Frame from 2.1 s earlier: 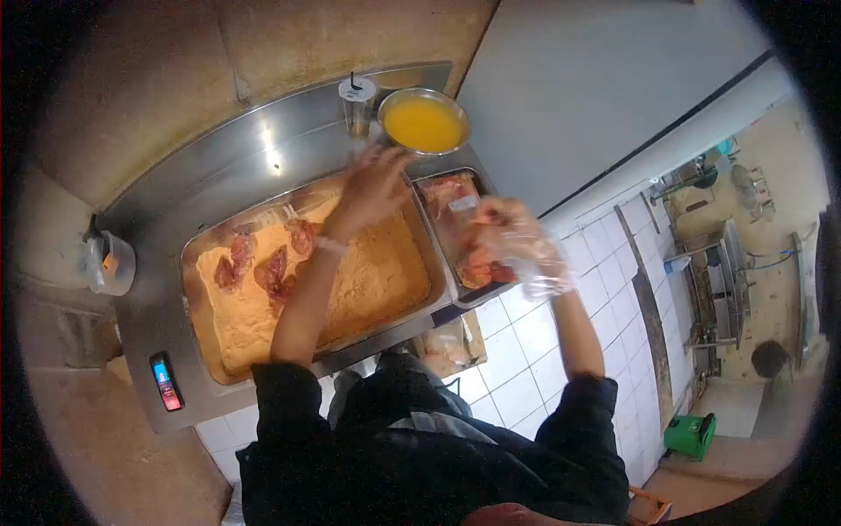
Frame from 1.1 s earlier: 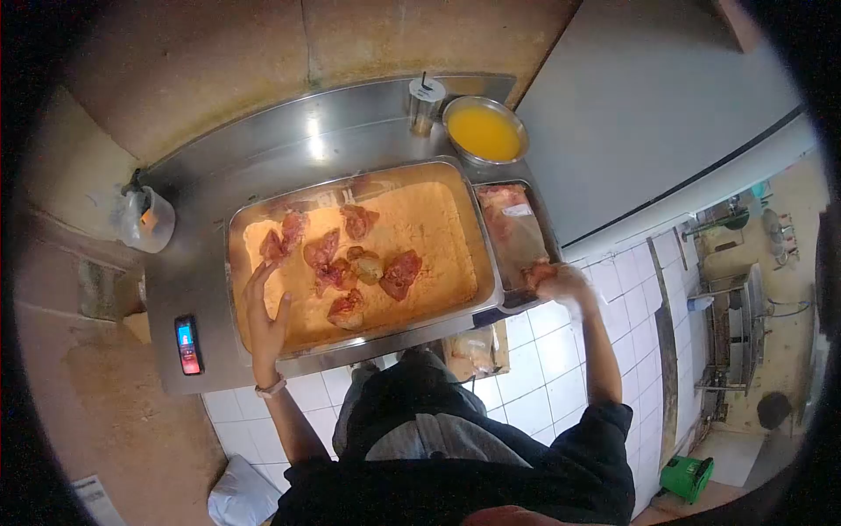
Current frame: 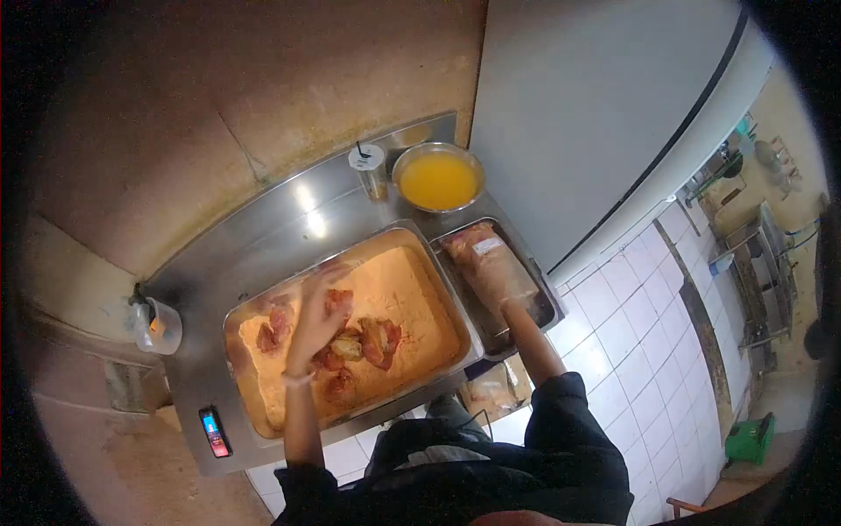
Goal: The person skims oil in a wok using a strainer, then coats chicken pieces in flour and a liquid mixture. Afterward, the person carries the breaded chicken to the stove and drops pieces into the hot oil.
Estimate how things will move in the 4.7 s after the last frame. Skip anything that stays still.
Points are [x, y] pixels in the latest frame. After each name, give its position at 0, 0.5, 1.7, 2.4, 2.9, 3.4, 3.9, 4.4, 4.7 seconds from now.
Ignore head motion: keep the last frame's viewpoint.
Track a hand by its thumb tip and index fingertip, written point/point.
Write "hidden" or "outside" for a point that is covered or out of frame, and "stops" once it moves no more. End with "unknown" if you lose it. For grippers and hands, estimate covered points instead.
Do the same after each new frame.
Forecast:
handful of chicken pieces: [464, 245] [480, 248] [486, 330] [318, 358] [318, 358] [318, 358] [318, 358] [318, 358] hidden
left hand: [349, 301]/[344, 276] [453, 246]/[455, 240] [429, 252]/[433, 229] [249, 418]/[227, 412] stops
right hand: [472, 270]/[475, 264] [472, 248]/[475, 241] [502, 328]/[502, 290] [355, 277]/[364, 269] [270, 317]/[266, 306] [284, 412]/[281, 403] [291, 384]/[286, 372] [315, 349]/[309, 354] [364, 317]/[352, 295]

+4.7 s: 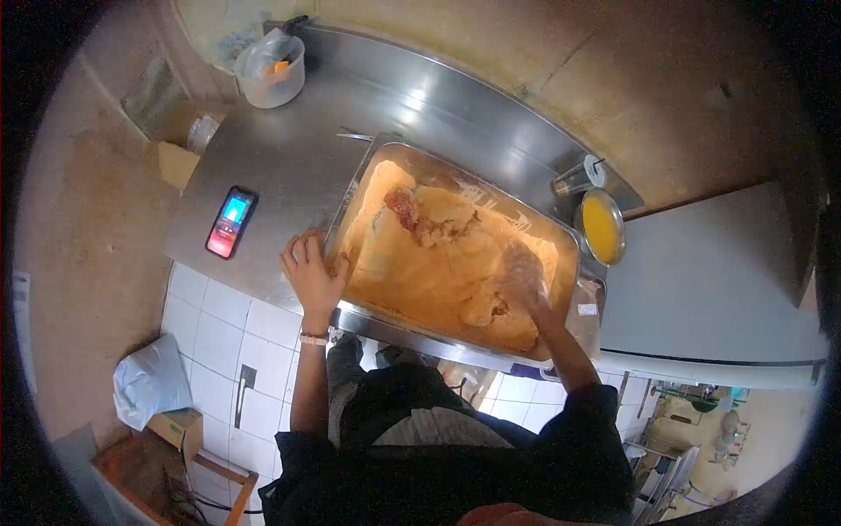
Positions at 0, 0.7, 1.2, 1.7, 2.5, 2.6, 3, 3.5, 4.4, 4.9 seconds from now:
right hand: [490, 264]/[499, 240] [517, 336]/[519, 318] [525, 272]/[517, 267] [485, 244]/[485, 239] [426, 210]/[428, 202] [430, 209]/[433, 187] [374, 187]/[375, 168] [479, 286]/[471, 267] [448, 284]/[452, 281] [505, 274]/[511, 273]

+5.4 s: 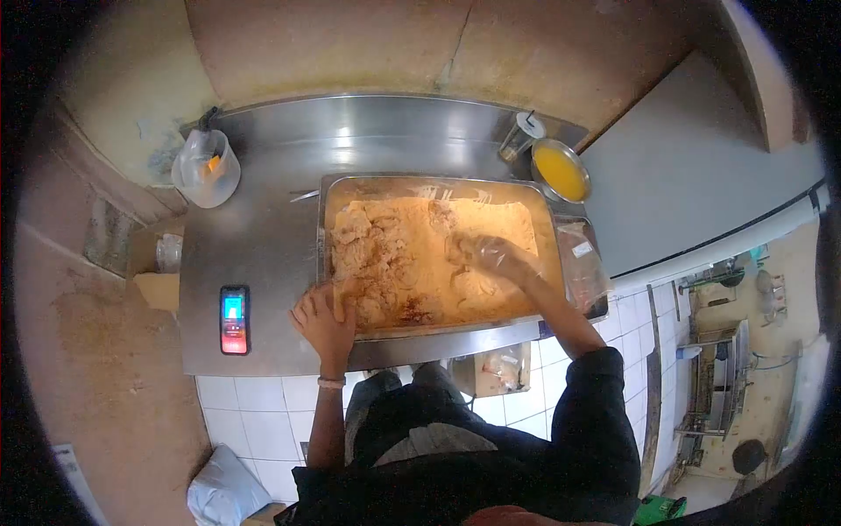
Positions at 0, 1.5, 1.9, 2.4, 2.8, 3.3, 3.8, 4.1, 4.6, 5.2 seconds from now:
large chicken piece: [463, 247] [559, 176] [564, 173] [563, 171] [579, 167] [505, 230] stops
small bunch of chicken pieces: hidden [464, 296] [464, 296] [464, 296] [464, 296] [466, 286] [469, 275] [471, 269] [461, 254] [480, 241]
right hand: [489, 247]/[487, 238] [557, 161]/[561, 163] [574, 155]/[575, 154] [574, 152]/[579, 150] [597, 154]/[599, 153] [474, 222]/[475, 217] [477, 282]/[475, 276] [479, 280]/[477, 272] [479, 263]/[479, 253] [487, 246]/[476, 234]

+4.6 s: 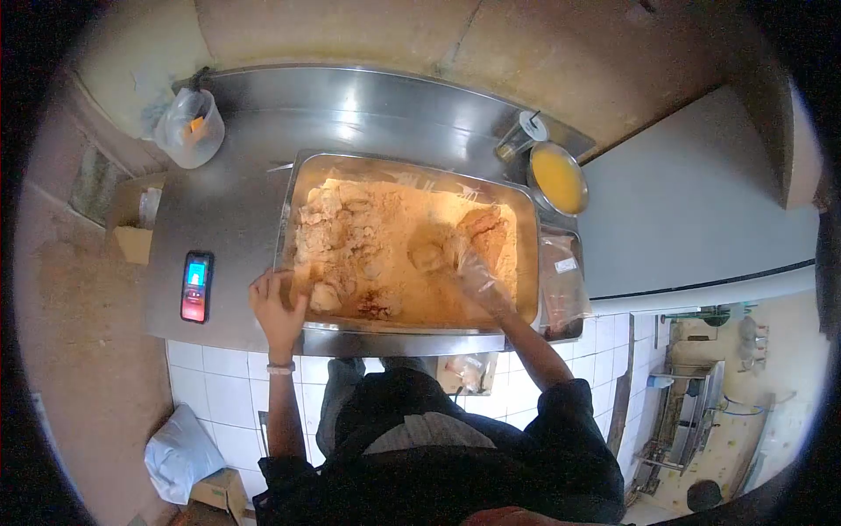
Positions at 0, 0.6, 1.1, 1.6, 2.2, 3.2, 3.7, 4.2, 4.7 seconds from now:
small bunch of chicken pieces: [434, 251] [454, 241] [514, 214] [553, 180] [566, 173] [488, 289] stops
chicken piece: hidden hidden hidden hidden [382, 301] [357, 296] [362, 284] [380, 300] [409, 263]
right hand: [451, 264]/[453, 253] [462, 247]/[452, 233] [541, 214]/[540, 199] [549, 174]/[552, 174] [572, 161]/[575, 161] [359, 308]/[351, 300] [365, 263]/[361, 253] [380, 284]/[379, 273] [418, 249]/[424, 246]

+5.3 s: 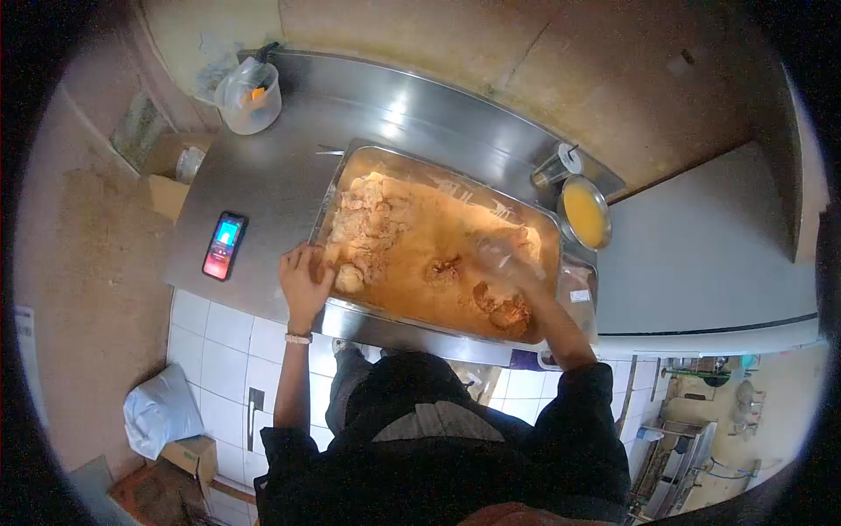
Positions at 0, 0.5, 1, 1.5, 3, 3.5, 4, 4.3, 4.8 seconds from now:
chicken piece: [447, 268] [475, 259] [538, 233] [576, 217] [509, 279] stops
handful of chicken pieces: hidden hidden hidden hidden hidden [360, 261] [348, 267] [385, 258] [441, 261]
right hand: [472, 255]/[472, 244] [479, 262]/[474, 241] [555, 261]/[554, 250] [576, 209]/[578, 214] [441, 222]/[427, 208] [394, 246]/[380, 235] [345, 267]/[336, 252] [397, 252]/[397, 240] [448, 255]/[450, 249]

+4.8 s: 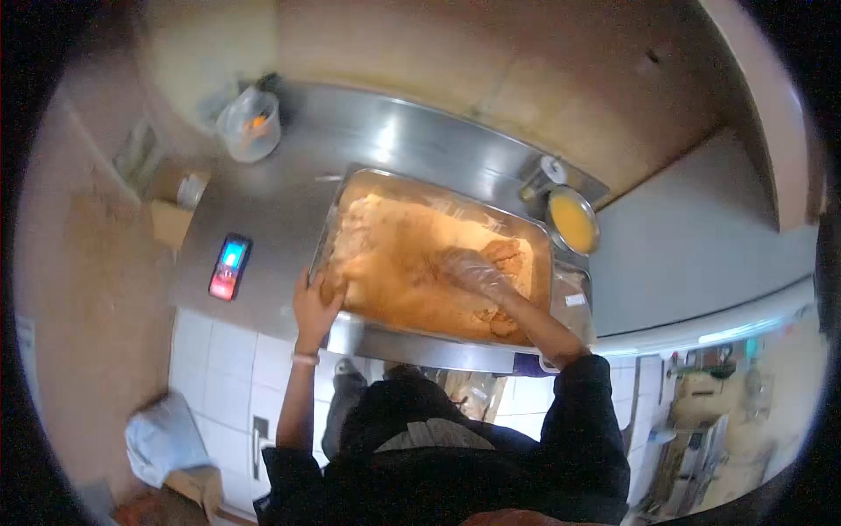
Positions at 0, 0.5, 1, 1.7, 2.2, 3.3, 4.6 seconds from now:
handful of chicken pieces: [440, 267] [577, 217] [572, 222] [559, 245] [512, 277] stops
chicken piece: hidden [388, 224] [388, 224] [388, 224] [405, 224] [400, 218] [574, 215]
large steel tray of flour: [434, 258] [434, 258] [434, 258] [434, 258] [434, 258] [434, 261] [433, 278]
left hand: [339, 291]/[329, 276] [330, 318]/[332, 301] [324, 318]/[329, 305] [328, 320]/[331, 305] [332, 317]/[333, 304] [335, 314]/[323, 293] [324, 320]/[325, 310]
right hand: [446, 264]/[447, 260] [576, 222]/[576, 221] [572, 212]/[571, 213] [578, 242]/[584, 239] [424, 222]/[414, 213] [388, 222]/[393, 219] [583, 207]/[586, 206]

